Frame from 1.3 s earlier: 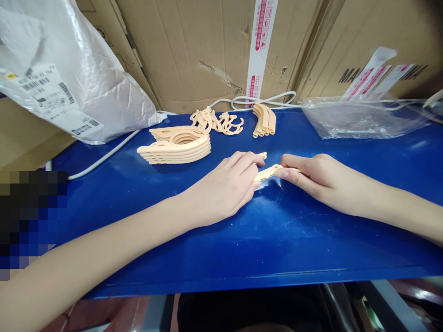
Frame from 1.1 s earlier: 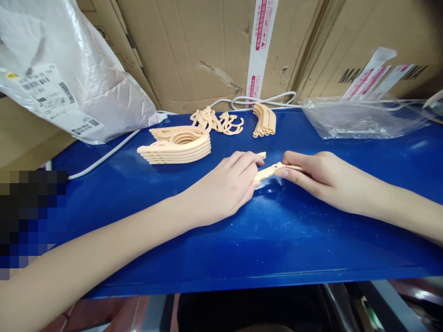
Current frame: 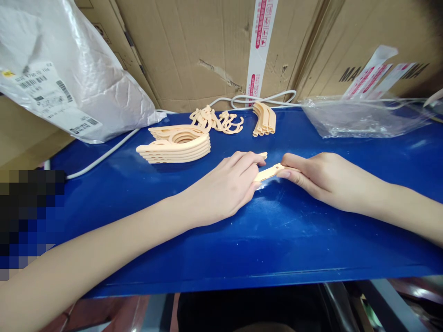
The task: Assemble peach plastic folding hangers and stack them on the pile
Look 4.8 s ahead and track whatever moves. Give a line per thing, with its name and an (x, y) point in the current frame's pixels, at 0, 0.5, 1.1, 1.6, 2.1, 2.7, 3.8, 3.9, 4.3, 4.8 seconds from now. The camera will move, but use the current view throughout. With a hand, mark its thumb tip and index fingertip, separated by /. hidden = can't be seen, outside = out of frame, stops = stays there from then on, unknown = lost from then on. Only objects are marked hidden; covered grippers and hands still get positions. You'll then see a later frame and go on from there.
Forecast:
peach plastic folding hanger: (267, 172) (266, 173) (267, 174) (267, 176) (268, 177) (263, 201) (258, 197) (258, 197) (258, 194) (257, 199)
left hand: (259, 185)/(263, 178) (260, 184)/(264, 175) (260, 185)/(261, 180) (262, 186)/(263, 181) (262, 187)/(262, 183) (245, 183)/(256, 187) (253, 177)/(258, 176) (253, 176)/(257, 175) (253, 176)/(256, 176) (251, 180)/(254, 175)
right hand: (278, 174)/(292, 180) (280, 173)/(292, 182) (280, 177)/(293, 181) (279, 178)/(293, 181) (281, 180)/(296, 182) (298, 198)/(286, 205) (283, 228)/(288, 218) (283, 227)/(288, 217) (286, 220)/(273, 206) (293, 210)/(264, 206)

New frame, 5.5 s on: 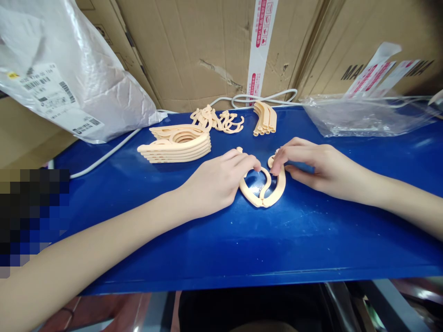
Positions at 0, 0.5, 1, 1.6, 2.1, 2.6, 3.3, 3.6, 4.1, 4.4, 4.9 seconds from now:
peach plastic folding hanger: (262, 185) (268, 179) (263, 184) (268, 177) (270, 177) (270, 176) (271, 177) (272, 177) (270, 171) (235, 115) (173, 127)
left hand: (236, 174)/(258, 174) (247, 183)/(266, 167) (268, 217)/(267, 159) (266, 202)/(270, 155) (271, 211)/(274, 155) (270, 208)/(278, 153) (272, 219)/(280, 155) (271, 217)/(277, 155) (267, 196)/(277, 146) (239, 147)/(241, 80) (177, 137)/(178, 111)
right hand: (290, 171)/(275, 175) (285, 161)/(277, 160) (277, 188)/(259, 182) (282, 164)/(284, 175) (284, 161)/(299, 176) (282, 169)/(291, 183) (284, 167)/(292, 184) (284, 167)/(293, 185) (298, 133)/(293, 176) (279, 179)/(264, 166) (277, 182)/(261, 167)

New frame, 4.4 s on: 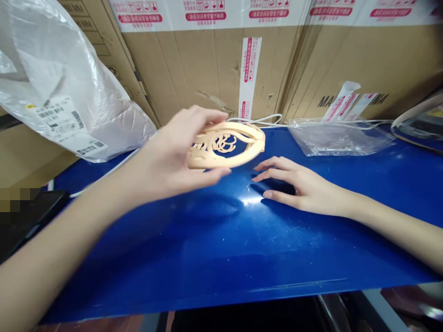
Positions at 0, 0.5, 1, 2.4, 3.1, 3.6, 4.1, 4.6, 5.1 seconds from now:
peach plastic folding hanger: (225, 148) (173, 152) (177, 154) (173, 157) stops
left hand: (229, 174)/(229, 121) (176, 161)/(178, 136) (178, 166)/(181, 142) (145, 170)/(151, 144) (145, 160)/(150, 143) (147, 154)/(155, 147) (153, 155)/(157, 153) (155, 152)/(158, 154) (144, 124)/(157, 116)

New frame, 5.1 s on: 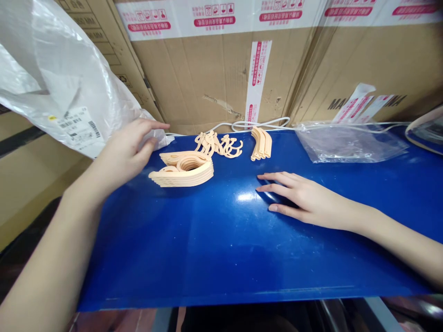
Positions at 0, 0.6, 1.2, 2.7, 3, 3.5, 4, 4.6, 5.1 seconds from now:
left hand: (157, 138)/(168, 127) (162, 154)/(165, 144) (168, 158)/(168, 156) (247, 209)/(256, 191) stops
right hand: (271, 208)/(258, 192) (271, 208)/(257, 192) (272, 208)/(258, 192) (278, 161)/(272, 149) (265, 144)/(260, 134) (263, 147)/(257, 134) (263, 129)/(268, 126) (262, 132)/(265, 131) (262, 135)/(265, 134)

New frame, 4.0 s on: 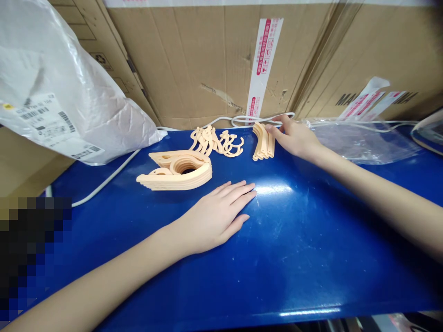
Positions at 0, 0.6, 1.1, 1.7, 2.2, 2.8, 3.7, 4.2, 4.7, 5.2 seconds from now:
pair of curved peach hanger arms: (271, 139) (269, 139) (270, 138) (277, 134) (277, 180) (267, 197) (265, 200) (267, 200) (265, 201) (261, 198)
right hand: (266, 125)/(271, 122) (265, 129)/(267, 128) (265, 132)/(267, 130) (272, 133)/(271, 123) (274, 183)/(254, 171) (263, 202)/(253, 189) (260, 214)/(255, 195) (262, 214)/(263, 195) (262, 207)/(268, 194) (264, 206)/(262, 195)

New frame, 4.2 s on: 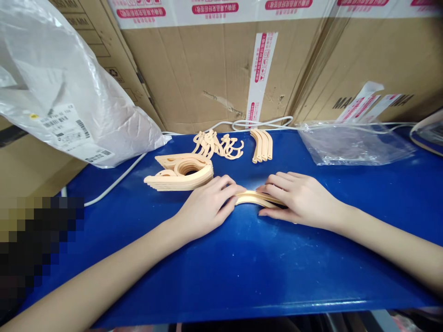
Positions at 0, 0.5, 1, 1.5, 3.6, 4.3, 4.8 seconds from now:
left hand: (237, 198)/(245, 193) (245, 209)/(249, 197) (246, 206)/(235, 199) (242, 202)/(234, 198) (202, 141)/(190, 144) (206, 147)/(198, 147) (208, 142)/(203, 142)
right hand: (260, 213)/(262, 195) (261, 207)/(267, 194) (262, 206)/(261, 196) (261, 202)/(258, 191) stops

